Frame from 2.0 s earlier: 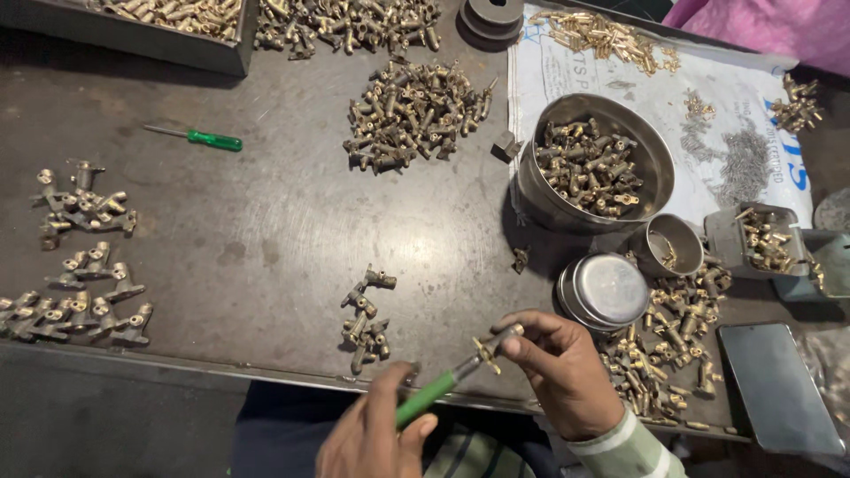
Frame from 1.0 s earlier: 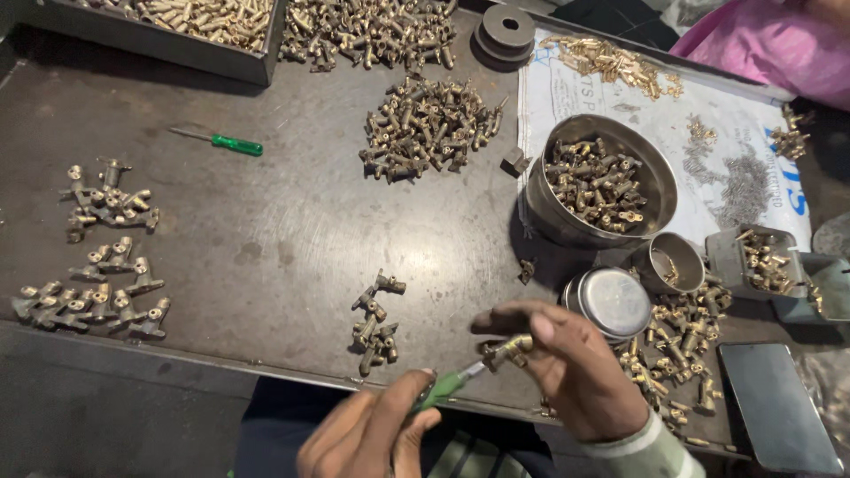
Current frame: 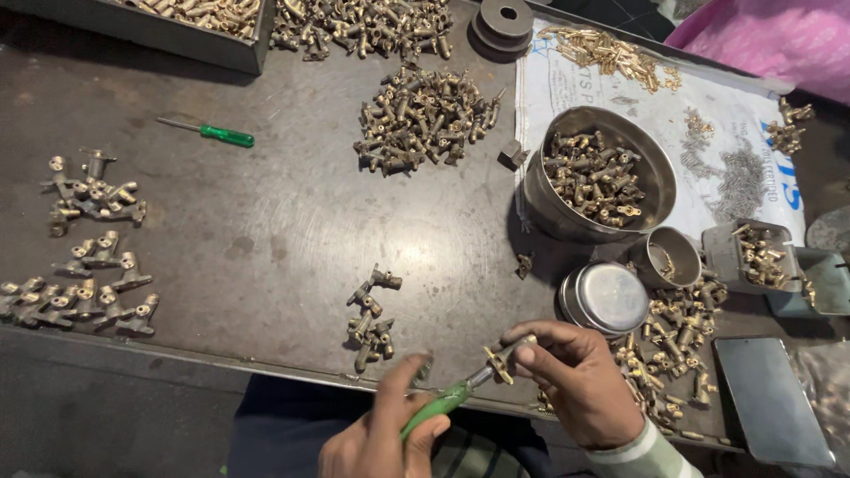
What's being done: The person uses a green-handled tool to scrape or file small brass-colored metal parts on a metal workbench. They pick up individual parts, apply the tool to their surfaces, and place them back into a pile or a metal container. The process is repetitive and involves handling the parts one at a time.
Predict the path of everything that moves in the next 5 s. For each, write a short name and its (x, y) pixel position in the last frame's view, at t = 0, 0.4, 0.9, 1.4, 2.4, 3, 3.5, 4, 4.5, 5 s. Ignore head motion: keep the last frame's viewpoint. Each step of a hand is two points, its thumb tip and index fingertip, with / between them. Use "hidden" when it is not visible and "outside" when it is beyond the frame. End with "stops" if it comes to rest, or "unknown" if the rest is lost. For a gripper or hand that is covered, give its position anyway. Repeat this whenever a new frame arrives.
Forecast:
green-handled tool with brass tip: (442, 404) (423, 388) (325, 397) (423, 373) (424, 426) (382, 421) (443, 389) (495, 386) (496, 387) (490, 381)
brass valve body: (386, 279) (386, 279) (386, 277) (473, 327) (467, 365) (427, 368) hidden hidden hidden hidden
left hand: (446, 413)/(418, 354) (414, 403)/(387, 341) (316, 411)/(281, 374) (406, 400)/(401, 350) (394, 435)/(381, 390) (371, 420)/(359, 379) (414, 388)/(407, 348) (441, 378)/(440, 340) (440, 383)/(447, 354) (451, 379)/(448, 352)
right hand: (525, 355)/(511, 340) (711, 187)/(704, 167) (393, 281)/(396, 268) (492, 333)/(480, 315) (461, 357)/(444, 337) (467, 358)/(457, 337) (474, 369)/(460, 359) (505, 382)/(494, 362) (512, 381)/(489, 373) (507, 372)/(492, 365)

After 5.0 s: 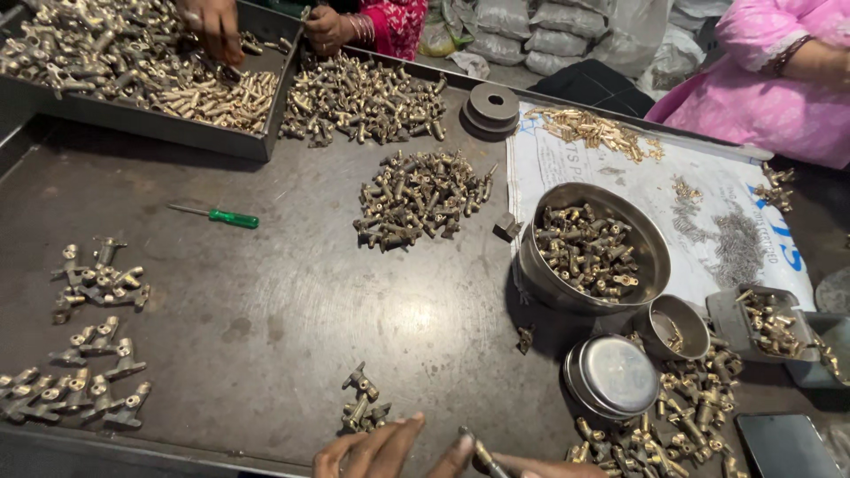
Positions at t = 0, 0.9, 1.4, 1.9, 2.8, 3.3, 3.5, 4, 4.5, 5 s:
green-handled tool with brass tip: (497, 471) outside (441, 476) outside outside outside outside outside outside outside
brass valve body: hidden (521, 417) (498, 430) (491, 448) (491, 437) (520, 416) (506, 427) (490, 444) (527, 405) (508, 446)
left hand: (452, 473)/(447, 441) outside outside outside/(365, 465) outside/(386, 473) outside/(404, 469) outside/(396, 465) outside/(382, 477) outside outside/(395, 472)
right hand: (513, 461)/(498, 452) (555, 397)/(527, 389) (521, 421)/(493, 395) (523, 447)/(501, 428) (509, 437)/(497, 418) (535, 410)/(521, 404) (531, 413)/(515, 400) (506, 437)/(493, 428) (555, 404)/(537, 384) (524, 451)/(517, 427)

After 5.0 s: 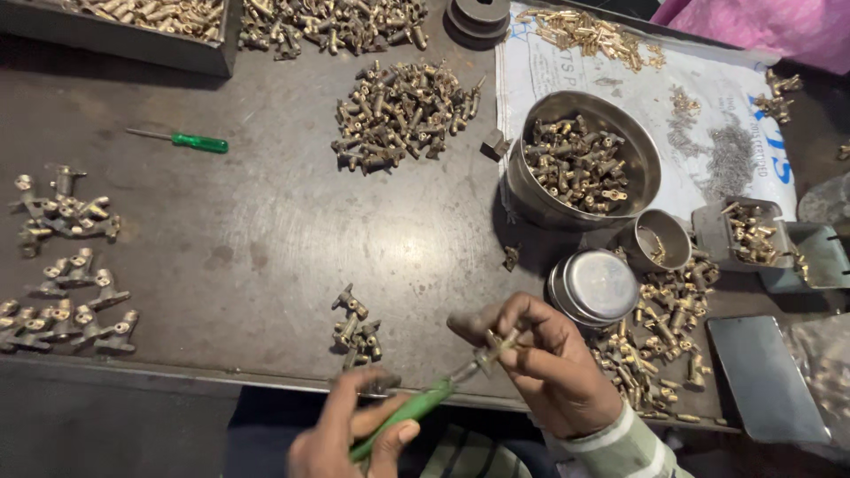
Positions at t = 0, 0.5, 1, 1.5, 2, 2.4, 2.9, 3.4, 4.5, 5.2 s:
green-handled tool with brass tip: (418, 405) (402, 405) (384, 398) (307, 411) (347, 395) (387, 401) (359, 449) (427, 408) (522, 441) (487, 396)
brass valve body: (493, 352) (476, 354) (633, 163) hidden hidden hidden hidden hidden hidden hidden
brass valve body: (348, 300) (348, 300) (348, 300) (350, 309) (419, 322) (431, 350) (407, 385) hidden hidden hidden
left hand: (410, 418)/(386, 381) (390, 416)/(369, 382) (381, 403)/(340, 374) (301, 421)/(263, 398) (337, 409)/(307, 373) (379, 417)/(360, 370) (347, 459)/(324, 430) (407, 418)/(379, 367) (406, 423)/(435, 364) (449, 427)/(403, 352)
right hand: (508, 356)/(501, 335) (495, 356)/(481, 342) (633, 193)/(629, 176) (370, 311)/(379, 297) (439, 323)/(425, 310) (446, 352)/(437, 334) (440, 361)/(427, 345) (472, 364)/(446, 354) (503, 400)/(476, 382) (487, 351)/(464, 348)

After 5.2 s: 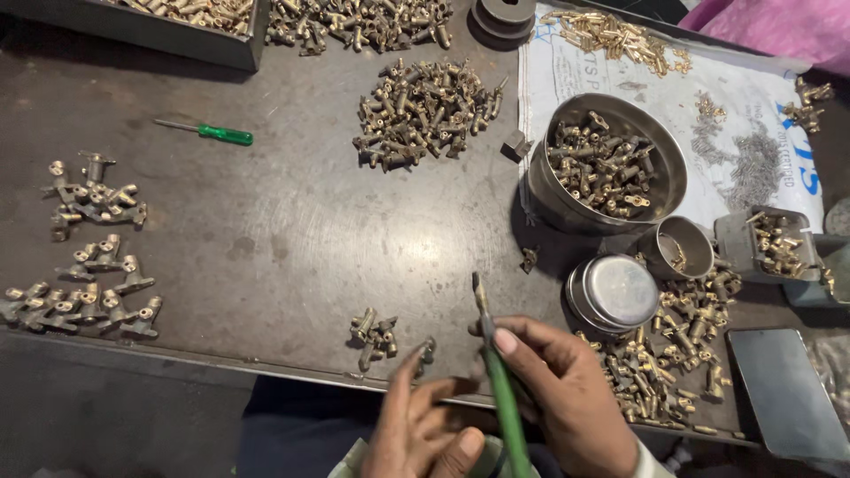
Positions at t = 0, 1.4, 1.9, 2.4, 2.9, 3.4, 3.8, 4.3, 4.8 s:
green-handled tool with brass tip: (502, 388) (423, 381) (425, 398) (453, 402) (436, 397) (430, 391) (434, 392) (450, 401) (425, 396)
brass valve body: hidden (494, 333) (503, 344) (505, 341) (525, 317) (501, 346) (497, 340) (511, 343) (497, 348)
left hand: (464, 417)/(418, 341) (397, 402)/(381, 367) (405, 410)/(389, 367) (426, 412)/(415, 376) (418, 406)/(399, 366) (407, 403)/(398, 369) (424, 402)/(407, 364) (425, 406)/(409, 364) (411, 408)/(389, 373)
right hand: (504, 343)/(480, 340) (522, 325)/(496, 309) (525, 339)/(511, 323) (528, 330)/(514, 318) (549, 309)/(530, 292) (517, 335)/(504, 323) (525, 332)/(511, 318) (539, 340)/(525, 323) (511, 351)/(497, 333)

